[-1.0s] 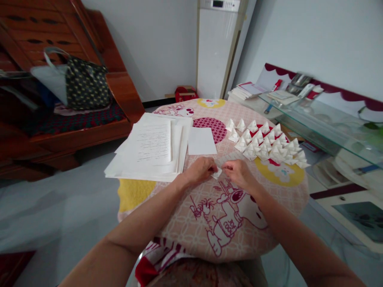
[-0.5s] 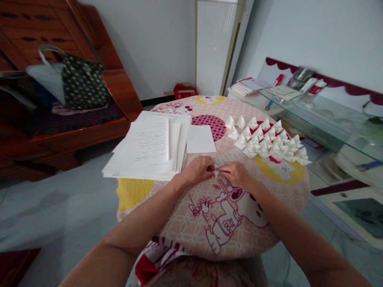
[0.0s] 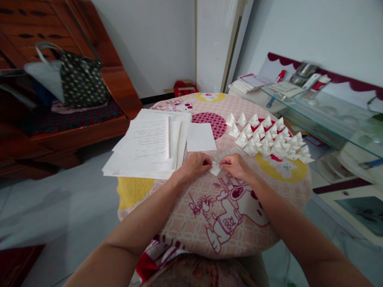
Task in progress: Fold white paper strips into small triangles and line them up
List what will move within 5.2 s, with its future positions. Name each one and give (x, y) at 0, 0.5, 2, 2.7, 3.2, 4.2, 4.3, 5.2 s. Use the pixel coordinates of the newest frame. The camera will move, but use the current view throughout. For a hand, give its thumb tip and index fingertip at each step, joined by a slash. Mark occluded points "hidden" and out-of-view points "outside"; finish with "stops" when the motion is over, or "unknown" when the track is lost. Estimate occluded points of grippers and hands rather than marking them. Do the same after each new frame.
small folded white paper boat: (215, 167) (215, 168) (215, 168) (215, 169) (215, 168) (217, 155) (217, 156) (216, 161)
left hand: (209, 166)/(210, 168) (209, 166)/(207, 169) (208, 166)/(208, 168) (210, 166)/(208, 166) (204, 169)/(209, 165) (213, 159)/(213, 157) (214, 160)/(212, 158) (208, 162)/(213, 163)

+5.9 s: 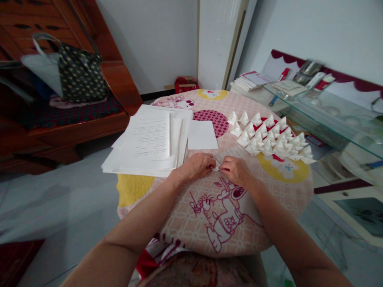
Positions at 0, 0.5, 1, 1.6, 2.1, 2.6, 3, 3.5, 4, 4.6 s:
left hand: (211, 168)/(213, 171) (212, 163)/(211, 167) (212, 163)/(210, 165) (210, 163)/(209, 165) (209, 163)/(209, 165) (210, 163)/(209, 164) (211, 163)/(210, 164) (214, 163)/(213, 163) (210, 166)/(208, 170) (209, 168)/(208, 171)
right hand: (221, 169)/(221, 175) (220, 165)/(220, 169) (219, 164)/(223, 169) (221, 164)/(222, 169) (218, 164)/(222, 167) (224, 167)/(221, 166) (221, 162)/(221, 164) (217, 165)/(222, 168) stops

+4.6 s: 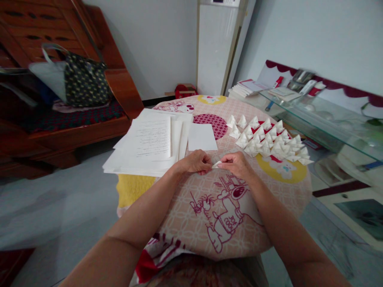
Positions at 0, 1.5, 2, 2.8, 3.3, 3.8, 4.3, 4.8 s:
small folded white paper boat: (217, 165) (219, 157) (220, 157) (219, 156) (216, 159) stops
left hand: (210, 169)/(208, 172) (220, 162)/(211, 167) (220, 162)/(214, 168) (220, 156)/(217, 156) (211, 163)/(212, 156) (215, 160)/(214, 159) (211, 157)/(211, 158) (210, 157)/(210, 158)
right hand: (218, 165)/(221, 168) (219, 162)/(225, 168) (220, 162)/(223, 168) (217, 163)/(219, 161) (222, 160)/(219, 156) (216, 160)/(215, 161) stops

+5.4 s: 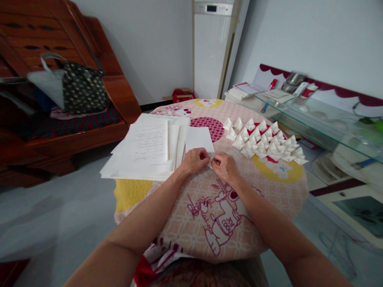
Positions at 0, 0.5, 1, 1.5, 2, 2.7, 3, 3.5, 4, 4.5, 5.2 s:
right hand: (214, 162)/(216, 167) (215, 163)/(216, 167) (216, 162)/(215, 165) (219, 162)/(217, 164) (218, 162)/(216, 165) (222, 162)/(219, 163) (219, 162)/(216, 164) (217, 162)/(215, 165) (219, 164)/(217, 167) (218, 164)/(216, 168) (215, 165)/(213, 169)

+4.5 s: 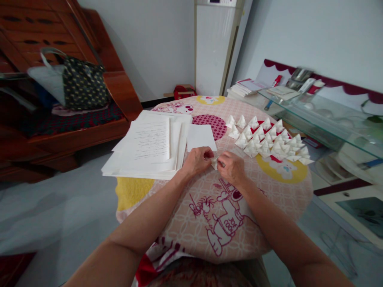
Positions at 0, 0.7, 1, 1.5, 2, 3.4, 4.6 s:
left hand: (207, 160)/(212, 159) (204, 159)/(211, 156) (204, 158)/(210, 156) (205, 158)/(211, 154) (208, 161)/(215, 161) (211, 162)/(212, 163) (204, 143)/(206, 147)
right hand: (220, 163)/(218, 167) (217, 163)/(214, 167) (218, 163)/(216, 167) (219, 164)/(217, 167) (218, 162)/(216, 166) (224, 160)/(220, 160) (230, 157)/(221, 153)

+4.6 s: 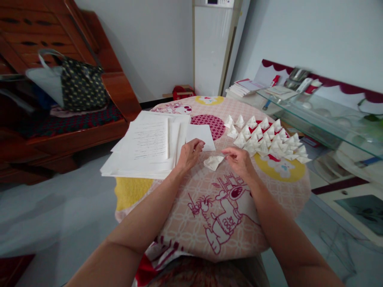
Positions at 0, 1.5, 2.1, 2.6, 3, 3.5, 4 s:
small folded white paper boat: (214, 163) (258, 160) stops
small white paper sheet: (200, 136) (200, 136) (200, 136) (200, 136) (198, 135) (227, 138) (222, 155)
left hand: (203, 142)/(205, 146) (202, 151)/(205, 151) (203, 152)/(205, 150) (203, 152)/(205, 153) (196, 143)/(199, 143) (211, 156)/(216, 137) (206, 162)/(221, 156)
right hand: (228, 157)/(220, 153) (266, 164)/(262, 167) (260, 160)/(260, 159) (219, 156)/(214, 152) (211, 147)/(207, 149) (218, 152)/(217, 152) (233, 165)/(234, 150)

